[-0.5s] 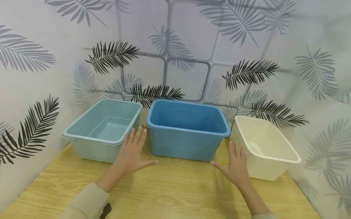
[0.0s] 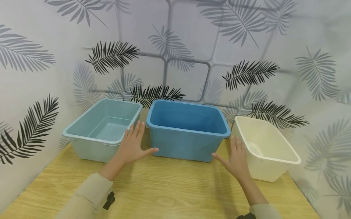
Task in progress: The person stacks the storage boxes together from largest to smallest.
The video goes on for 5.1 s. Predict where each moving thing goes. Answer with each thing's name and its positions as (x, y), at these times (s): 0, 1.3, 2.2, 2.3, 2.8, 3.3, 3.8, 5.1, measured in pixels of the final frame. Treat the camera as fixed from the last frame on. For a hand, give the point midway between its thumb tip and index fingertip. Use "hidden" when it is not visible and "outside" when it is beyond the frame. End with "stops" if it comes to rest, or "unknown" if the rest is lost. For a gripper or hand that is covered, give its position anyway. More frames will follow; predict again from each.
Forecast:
left hand: (153, 134) (160, 124) (157, 121) stops
right hand: (220, 143) (221, 129) (218, 129) (218, 129) (218, 129) (219, 131) (218, 132) (215, 132)

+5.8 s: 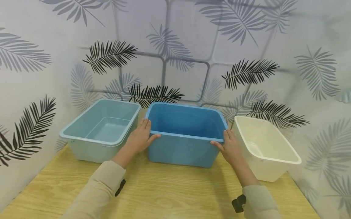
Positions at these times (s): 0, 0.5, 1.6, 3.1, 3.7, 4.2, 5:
blue plastic storage box: (185, 134) (186, 136) (185, 139) (185, 143) (186, 144) (185, 145) (186, 147)
left hand: (157, 127) (157, 128) (157, 131) (156, 136) unknown
right hand: (215, 133) (215, 136) (216, 139) (218, 144) (218, 146) (219, 147) (220, 150)

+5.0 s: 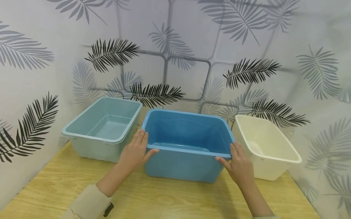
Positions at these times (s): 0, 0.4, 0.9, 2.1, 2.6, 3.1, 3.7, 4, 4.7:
left hand: (155, 139) (155, 140) (155, 140) (150, 140) (140, 141) (128, 139) (122, 139) (121, 140) (122, 142)
right hand: (221, 148) (221, 149) (222, 150) (220, 148) (206, 148) (188, 147) (156, 154) (140, 156) (129, 153)

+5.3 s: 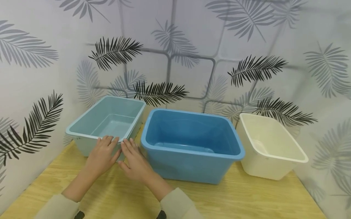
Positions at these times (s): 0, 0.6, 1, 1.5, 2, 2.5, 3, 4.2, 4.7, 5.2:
pale teal plastic storage box: (106, 128) (105, 129) (105, 130) (104, 132) (102, 133) (101, 134) (100, 136) (100, 131) (98, 132) (97, 134)
left hand: (125, 142) (124, 145) (123, 147) (118, 150) (122, 144) (120, 147) (114, 149) (112, 142) (106, 142) (99, 146)

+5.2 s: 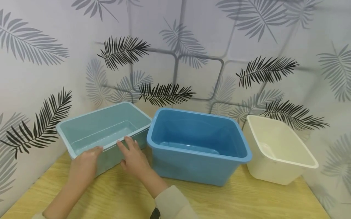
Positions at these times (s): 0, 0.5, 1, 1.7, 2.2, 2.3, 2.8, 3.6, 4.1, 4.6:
pale teal plastic storage box: (103, 137) (103, 141) (104, 139) (104, 140) (105, 141) (105, 141) (105, 142) (105, 142) (105, 144) (99, 148)
left hand: (105, 149) (98, 153) (112, 152) (108, 153) (104, 153) (102, 153) (101, 149) (96, 152) (89, 158) (83, 161)
right hand: (127, 147) (124, 152) (133, 145) (132, 147) (130, 148) (130, 148) (125, 151) (133, 145) (137, 147) (132, 150)

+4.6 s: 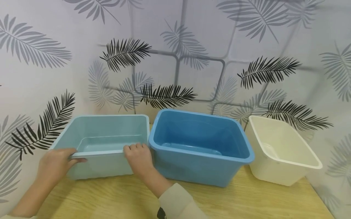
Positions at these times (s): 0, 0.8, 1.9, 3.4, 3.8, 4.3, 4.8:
pale teal plastic storage box: (102, 147) (94, 143) (92, 125) (121, 107) (136, 107) (153, 109) (167, 109)
left hand: (87, 158) (76, 154) (68, 137) (94, 119) (114, 116) (131, 117) (143, 117)
right hand: (133, 149) (127, 148) (128, 133) (155, 118) (168, 118) (184, 119) (197, 120)

